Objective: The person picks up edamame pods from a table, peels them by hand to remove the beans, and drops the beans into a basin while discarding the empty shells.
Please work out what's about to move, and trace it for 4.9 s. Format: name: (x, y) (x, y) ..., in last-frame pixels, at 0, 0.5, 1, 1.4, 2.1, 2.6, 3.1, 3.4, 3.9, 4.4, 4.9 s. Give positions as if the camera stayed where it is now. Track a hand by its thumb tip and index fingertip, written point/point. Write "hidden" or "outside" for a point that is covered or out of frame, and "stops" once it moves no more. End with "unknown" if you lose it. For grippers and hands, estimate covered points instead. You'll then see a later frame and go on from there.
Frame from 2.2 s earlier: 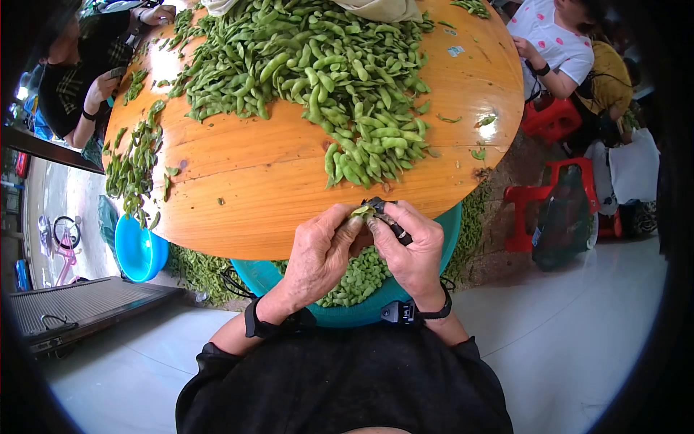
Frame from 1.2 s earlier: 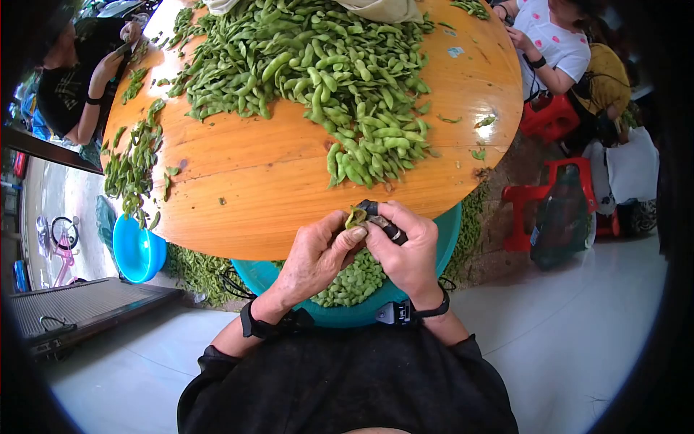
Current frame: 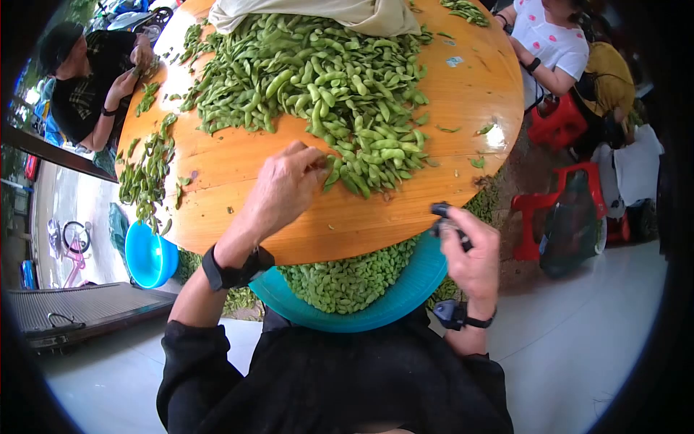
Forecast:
black peeling tool: (454, 228) (385, 226) (386, 223) (386, 240) (387, 244) (384, 257) (382, 251) (379, 247) (372, 228) (385, 239) (368, 232)
green edamame pod: (329, 163) (358, 216) (366, 227) (362, 234) (361, 252) (358, 276) (358, 244) (356, 239) (356, 227) (361, 227) (350, 235)
left hand: (315, 172)/(319, 160) (345, 231)/(346, 225) (350, 229)/(347, 232) (362, 229)/(356, 225) (365, 237)/(357, 241) (358, 254)/(355, 254) (361, 248)/(351, 248) (348, 240)/(355, 236) (350, 226)/(369, 219) (355, 228)/(369, 217) (349, 241)/(352, 228)
right hand: (444, 227)/(440, 209) (371, 228)/(358, 213) (382, 226)/(368, 214) (374, 239)/(370, 225) (370, 256)/(363, 257) (369, 263)/(360, 261) (373, 254)/(366, 240) (373, 248)/(368, 236) (370, 241)/(365, 224) (377, 238)/(377, 223) (368, 245)/(363, 228)

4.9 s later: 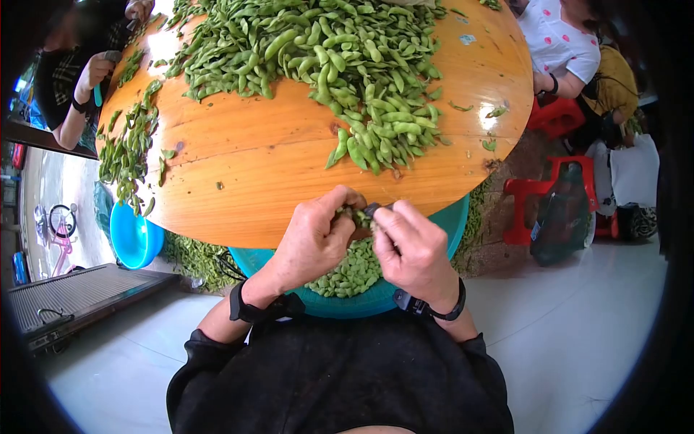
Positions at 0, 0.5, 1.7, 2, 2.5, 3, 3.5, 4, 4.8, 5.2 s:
black peeling tool: (381, 214) (404, 216) (398, 218) (405, 216) (524, 226) (470, 216) (400, 215) (407, 218) (390, 223) (383, 219)
green edamame pod: (360, 216) (374, 199) (370, 200) (373, 203) (505, 216) hidden hidden hidden hidden hidden
green edamame pod: (340, 144) (340, 144) (340, 144) (340, 144) (340, 144) (329, 136) (369, 202) (379, 218) (367, 213) (362, 201)
left hand: (356, 222)/(360, 207) (370, 212)/(373, 215) (360, 207)/(369, 198) (364, 208)/(364, 195) (358, 241)/(364, 233) (322, 145)/(320, 135) (365, 214)/(355, 208) (376, 226)/(370, 199) (362, 215)/(375, 200) (360, 206)/(379, 183)
right hand: (379, 229)/(376, 210) (387, 215)/(388, 202) (384, 213)/(391, 197) (387, 212)/(391, 199) (519, 226)/(519, 212) (462, 213)/(460, 196) (383, 217)/(370, 203) (392, 230)/(377, 220) (383, 222)/(383, 206) (378, 216)/(378, 197)

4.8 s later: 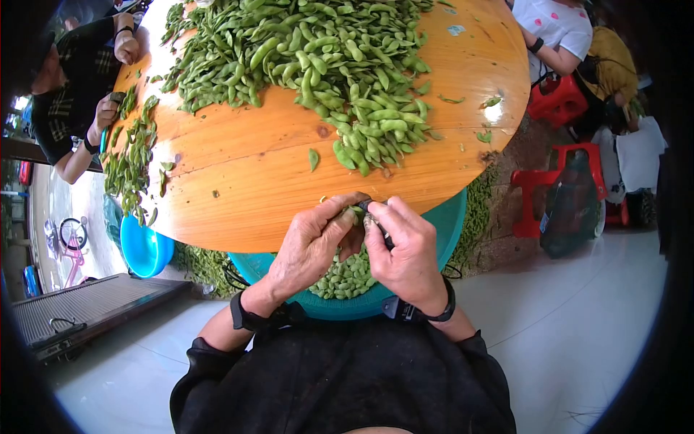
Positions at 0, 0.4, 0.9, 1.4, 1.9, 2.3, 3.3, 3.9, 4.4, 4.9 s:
black peeling tool: (378, 222) (371, 219) (464, 228) (477, 232) (401, 213) (380, 198) (390, 212) (387, 206) (393, 212) (384, 222)
green edamame pod: (356, 214) (348, 202) (437, 227) hidden hidden hidden hidden hidden hidden hidden
green edamame pod: hidden hidden hidden (335, 157) (326, 163) (349, 185) (359, 200) (355, 207) (358, 207) (352, 214)
green edamame pod: (344, 155) (344, 155) (344, 155) (332, 154) (318, 152) (332, 176) stops
left hand: (350, 216)/(364, 200) (347, 207)/(366, 183) (355, 263)/(369, 255) (327, 161)/(336, 148) (315, 178)/(310, 164) (334, 194)/(331, 187) (347, 208)/(342, 202) (347, 206)/(352, 224) (346, 205)/(360, 202) (350, 218)/(359, 208)
right hand: (371, 222)/(370, 206) (366, 217)/(363, 197) (452, 233)/(450, 216) (472, 233)/(469, 216) (389, 215)/(381, 200) (361, 201)/(351, 188) (364, 213)/(359, 199) (371, 212)/(359, 204) (376, 212)/(374, 193) (369, 219)/(364, 201)

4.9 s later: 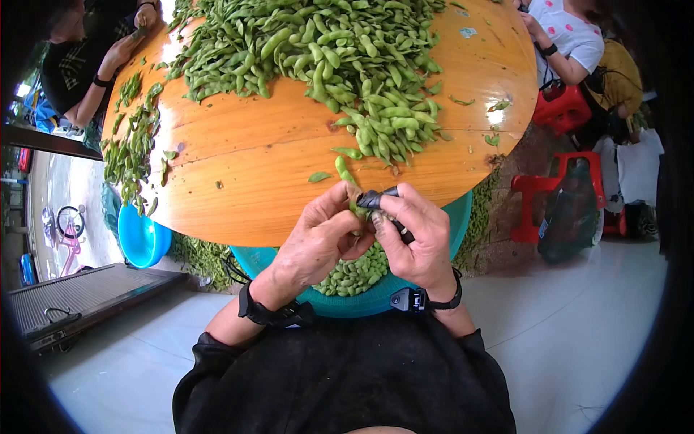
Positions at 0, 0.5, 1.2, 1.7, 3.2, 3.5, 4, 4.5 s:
black peeling tool: (394, 220) (505, 248) (411, 214) (400, 212) (396, 230) (390, 223) (381, 217) (508, 236)
green edamame pod: (361, 210) (472, 266) hidden hidden hidden hidden hidden hidden
green edamame pod: (345, 171) (345, 171) (379, 194) (379, 202) (369, 214) (367, 208) (355, 197) (489, 223)
left hand: (359, 215)/(368, 204) (356, 292)/(368, 287) (360, 211)/(353, 203) (366, 213)/(353, 207) (368, 223)/(369, 210) (357, 203)/(379, 197) (349, 205)/(372, 184) (365, 244)/(376, 241)
right hand: (378, 217)/(374, 198) (500, 250)/(490, 239) (393, 214)/(381, 194) (384, 216)/(369, 206) (386, 231)/(379, 215) (382, 222)/(379, 207) (375, 212)/(373, 196) (499, 234)/(499, 216)

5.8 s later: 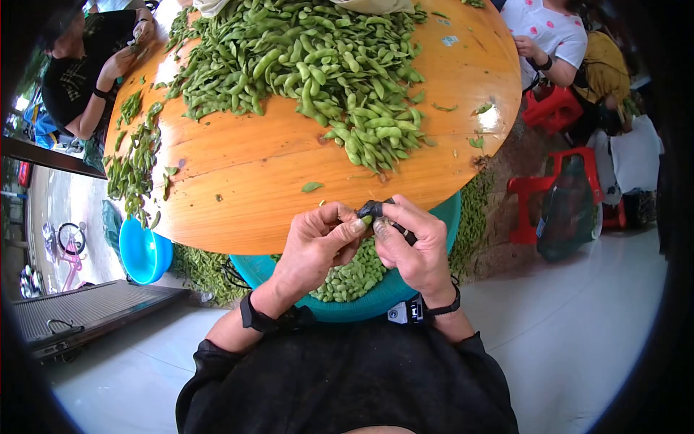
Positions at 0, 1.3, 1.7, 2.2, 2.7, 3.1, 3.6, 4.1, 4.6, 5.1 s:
black peeling tool: (394, 225) (382, 231) (378, 237) (380, 225) (526, 236) (511, 225) (412, 208) (384, 210) (386, 214) (383, 218)
green edamame pod: (365, 220) (359, 228) (359, 231) (353, 217) (493, 222) hidden hidden hidden hidden hidden
green edamame pod: hidden hidden hidden hidden hidden (353, 146) (323, 154) (354, 200) (357, 201) (357, 220)
left hand: (358, 220)/(357, 225) (356, 231)/(360, 236) (349, 233)/(349, 232) (342, 225)/(360, 219) (331, 199)/(344, 191) (336, 151)/(350, 136) (325, 165)/(315, 155) (341, 219)/(339, 207) (343, 218)/(340, 209) (352, 230)/(344, 217)
right hand: (378, 227)/(367, 212) (375, 229)/(370, 213) (371, 233)/(368, 214) (371, 218)/(366, 204) (517, 236)/(517, 221) (509, 223)/(511, 209) (399, 204)/(393, 188) (368, 212)/(351, 197) (369, 216)/(352, 201) (376, 223)/(359, 219)

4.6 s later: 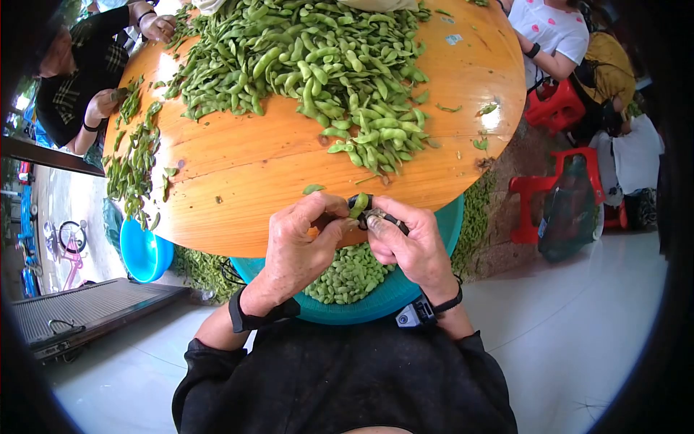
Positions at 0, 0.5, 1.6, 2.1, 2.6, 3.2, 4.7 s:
black peeling tool: (388, 218) (385, 223) (385, 239) (380, 232) (373, 223) (397, 225) (455, 234)
green edamame pod: (359, 205) (359, 225) (357, 233) (354, 225) (353, 208) (369, 214) hidden
left hand: (345, 222)/(342, 213) (354, 236)/(346, 222) (372, 240)/(354, 228) (351, 227)/(357, 213) (348, 209)/(367, 196) (364, 228)/(382, 214) (331, 153)/(345, 135)
right hand: (372, 221)/(353, 205) (378, 227)/(361, 224) (371, 246)/(365, 233) (373, 234)/(368, 219) (371, 224)/(369, 202) (386, 226)/(388, 208) (444, 230)/(443, 216)

